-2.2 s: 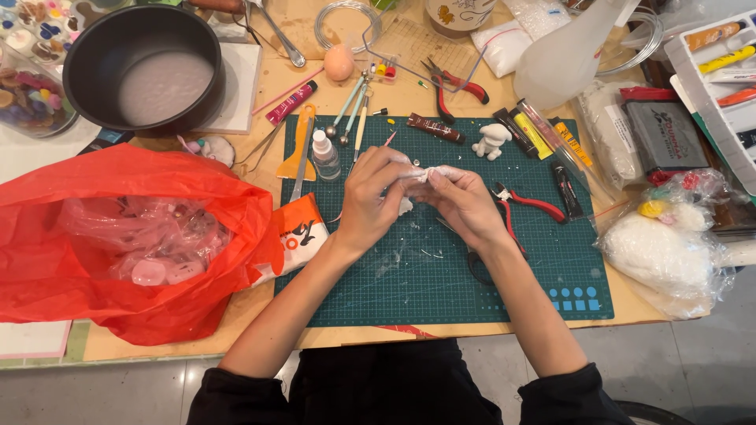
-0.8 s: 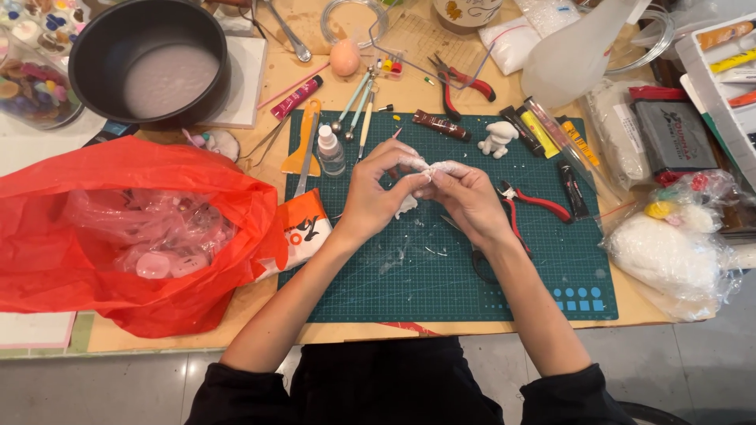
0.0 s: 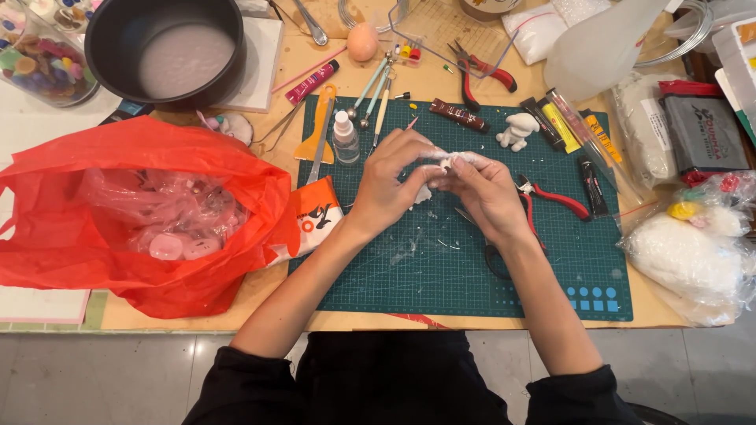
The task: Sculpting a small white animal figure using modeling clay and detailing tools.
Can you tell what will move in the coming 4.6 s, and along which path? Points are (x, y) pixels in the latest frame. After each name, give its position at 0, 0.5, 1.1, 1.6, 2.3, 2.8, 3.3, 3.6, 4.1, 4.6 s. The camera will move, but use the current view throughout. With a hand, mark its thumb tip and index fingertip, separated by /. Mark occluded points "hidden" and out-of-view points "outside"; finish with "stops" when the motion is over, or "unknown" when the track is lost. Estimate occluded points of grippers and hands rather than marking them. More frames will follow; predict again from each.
small clear spray bottle: (345, 138) (345, 138) (345, 138) (345, 138) (345, 138) (356, 138) (422, 161) (423, 165) (422, 168) (417, 167)
left hand: (436, 169)/(438, 155) (439, 172)/(439, 154) (430, 171)/(433, 160) (435, 175)/(439, 164) (436, 169)/(432, 162) (377, 154)/(331, 95) (403, 183)/(440, 139) (411, 186)/(440, 145) (415, 187)/(443, 143) (408, 178)/(435, 142)
right hand: (458, 161)/(441, 165) (457, 164)/(442, 164) (454, 166)/(439, 168) (449, 178)/(444, 166) (452, 167)/(437, 158) (465, 153)/(451, 155) (459, 157)/(442, 158) (454, 160)/(437, 158) stops

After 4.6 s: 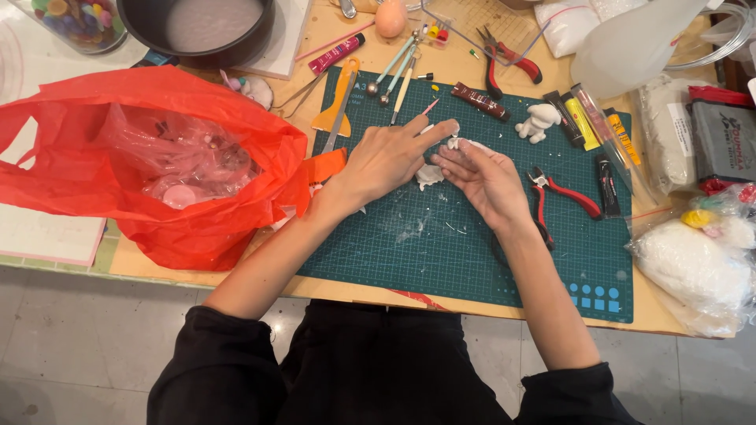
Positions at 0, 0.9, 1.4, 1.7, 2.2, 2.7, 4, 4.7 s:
small white clay piece: (454, 143) (471, 133) (472, 132) (471, 133) (469, 136) stops
small clear spray bottle: (432, 146) (354, 109) stops
curved pink sculpting tool: hidden (400, 140) (416, 124) (430, 136) (432, 136) stops
left hand: (423, 157)/(453, 122) (396, 148)/(388, 144) (404, 132)/(402, 127) (407, 145)/(421, 133) (407, 152)/(424, 131) (416, 149)/(428, 134) (419, 149)/(427, 132) (415, 157)/(427, 135)
right hand: (467, 144)/(455, 146) (483, 135)/(468, 135) (485, 134)/(471, 134) (484, 134)/(470, 136) (482, 137)/(468, 139) stops

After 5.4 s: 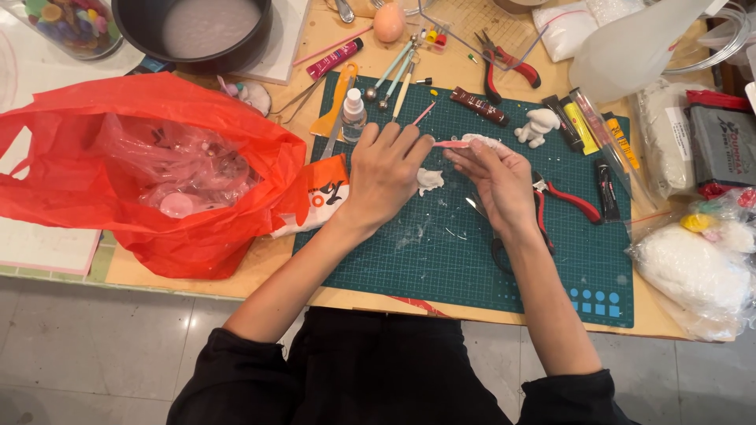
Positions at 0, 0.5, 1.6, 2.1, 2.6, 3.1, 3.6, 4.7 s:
curved pink sculpting tool: (437, 144) (433, 143) (400, 143) stops
left hand: (413, 155)/(427, 139) (407, 158)/(423, 137) (452, 148)/(451, 136) (450, 147)/(454, 127) (447, 152)/(457, 137) (441, 159)/(455, 141) (438, 158)/(449, 142) (447, 147)/(450, 131)
right hand: (479, 143)/(465, 143) (480, 142)/(466, 142) (473, 147)/(460, 141) (474, 147)/(465, 142) (469, 149)/(456, 139) (466, 152)/(454, 140) stops

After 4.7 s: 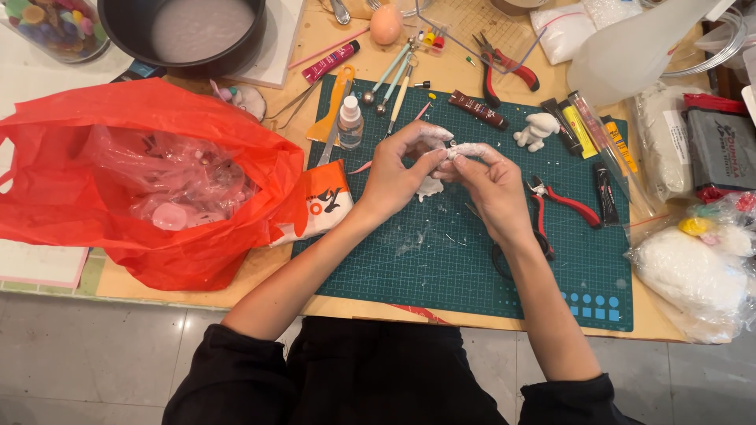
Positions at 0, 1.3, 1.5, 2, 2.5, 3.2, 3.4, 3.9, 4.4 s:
small white clay piece: (451, 152) (550, 114) (560, 113) (549, 117) (530, 122) (524, 117) (523, 116) (563, 105) (557, 113)
left hand: (443, 154)/(446, 138) (541, 114)/(548, 105) (551, 120)/(556, 100) (541, 121)/(546, 106) (523, 122)/(523, 121) (517, 114)/(513, 118) (513, 116)/(514, 116) (557, 102)/(555, 109) (543, 97)/(543, 96)
right hand: (460, 162)/(449, 153) (559, 122)/(554, 108) (568, 122)/(565, 108) (556, 126)/(547, 117) (537, 130)/(530, 118) (531, 125)/(523, 115) (532, 123)/(523, 113) (564, 120)/(572, 100) (559, 122)/(565, 107)

